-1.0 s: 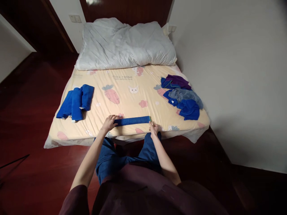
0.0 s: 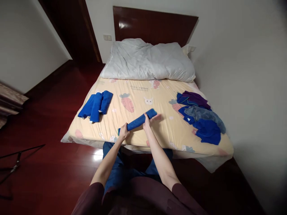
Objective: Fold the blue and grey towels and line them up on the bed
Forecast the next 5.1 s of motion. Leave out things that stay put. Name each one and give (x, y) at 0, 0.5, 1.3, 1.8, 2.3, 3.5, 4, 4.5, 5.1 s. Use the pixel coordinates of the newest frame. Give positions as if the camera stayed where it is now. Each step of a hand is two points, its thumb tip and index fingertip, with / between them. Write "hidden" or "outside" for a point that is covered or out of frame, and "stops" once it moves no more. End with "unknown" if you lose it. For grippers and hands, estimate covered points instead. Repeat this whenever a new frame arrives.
blue towel with green trim: (137, 122) (107, 97) (105, 101) (106, 99) (110, 103) stops
grey towel with white lettering: (205, 115) (205, 115) (205, 115) (205, 115) (205, 115) (206, 110) (191, 112) (194, 111) (175, 138)
left hand: (127, 131)/(129, 126) (112, 114)/(109, 110) (108, 115)/(107, 113) (109, 113)/(94, 108) (114, 126)/(116, 122) unknown
right hand: (145, 115)/(146, 116) (93, 94)/(99, 92) (92, 99)/(97, 97) (97, 101)/(107, 94) (106, 112)/(111, 106) (228, 111)/(235, 107) (200, 115)/(204, 108) (206, 107)/(204, 107) (177, 114)/(185, 118)

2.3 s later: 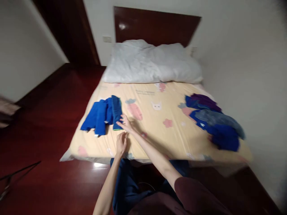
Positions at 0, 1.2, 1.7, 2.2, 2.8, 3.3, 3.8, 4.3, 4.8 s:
grey towel with white lettering: (219, 119) (223, 114) (208, 118) (210, 116) (205, 155) (176, 152) (142, 174) (156, 173) (167, 145)
right hand: (116, 124)/(120, 115) (253, 117)/(259, 112) (224, 123)/(226, 114) (228, 113)/(224, 112) (227, 135)/(231, 136) (238, 168)/(238, 159) (222, 180)/(222, 180) (241, 175)/(237, 169) (260, 171)/(253, 164)

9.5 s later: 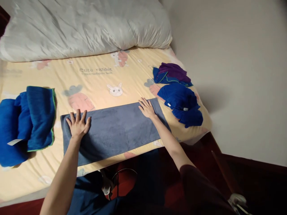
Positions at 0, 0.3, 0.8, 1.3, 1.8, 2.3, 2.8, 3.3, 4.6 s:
left hand: (90, 119)/(86, 111) (73, 115)/(75, 111) (72, 112)/(71, 110) (81, 120)/(74, 113) (108, 134)/(106, 123) (104, 138)/(101, 129) (68, 164)/(60, 157) (66, 172)/(66, 167) (68, 117)/(69, 115)
right hand: (140, 107)/(138, 100) (150, 100)/(148, 98) (152, 98)/(151, 98) (147, 105)/(148, 99) (127, 126)/(127, 115) (133, 130)/(133, 121) (167, 127)/(169, 122) (169, 131)/(173, 132) (154, 101)/(154, 101)

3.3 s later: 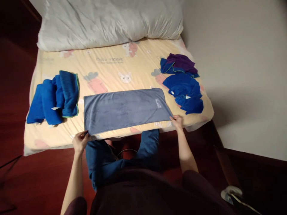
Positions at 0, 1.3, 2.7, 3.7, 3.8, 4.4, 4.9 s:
left hand: (88, 133)/(87, 131) (88, 97)/(88, 96) (97, 124)/(92, 115) (99, 146)/(96, 136) (99, 146)/(96, 136) (108, 137)/(113, 132) (126, 127)/(126, 128)
right hand: (170, 116)/(173, 117) (158, 89)/(158, 89) (163, 110)/(165, 103) (143, 143)/(143, 138) (140, 147)/(140, 141) (134, 129)/(133, 130) (133, 126)/(132, 128)

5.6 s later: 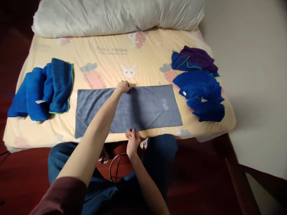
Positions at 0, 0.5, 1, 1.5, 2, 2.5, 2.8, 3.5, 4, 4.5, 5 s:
grey towel with white lettering: (129, 109) (129, 109) (128, 105) (126, 66) (113, 75) (106, 137) (111, 156) (117, 77) (120, 103) (119, 116) (122, 116)
left hand: (131, 89)/(129, 87) (131, 84)/(129, 82) (125, 70)/(125, 68) unknown
right hand: (134, 129)/(131, 132) (134, 131)/(130, 133) (139, 137)/(137, 143) unknown

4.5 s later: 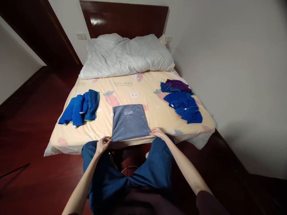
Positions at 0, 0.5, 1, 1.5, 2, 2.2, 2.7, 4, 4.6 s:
grey towel with white lettering: (130, 122) (130, 121) (131, 122) (130, 121) (131, 121) (130, 120) (130, 118) stops
left hand: (112, 139)/(111, 137) (114, 113)/(113, 114) (116, 108)/(115, 108) (115, 106)/(114, 106) (116, 108)/(115, 108) (115, 105)/(114, 105) (120, 105)/(118, 101) (122, 109)/(120, 104) (123, 131)/(122, 123)
right hand: (148, 133)/(150, 131) (144, 115)/(146, 116) (140, 104)/(141, 104) (141, 103)/(141, 104) (139, 105)/(140, 104) (139, 102)/(141, 103) (138, 101)/(139, 99) (135, 108)/(138, 103) (133, 127)/(134, 120)

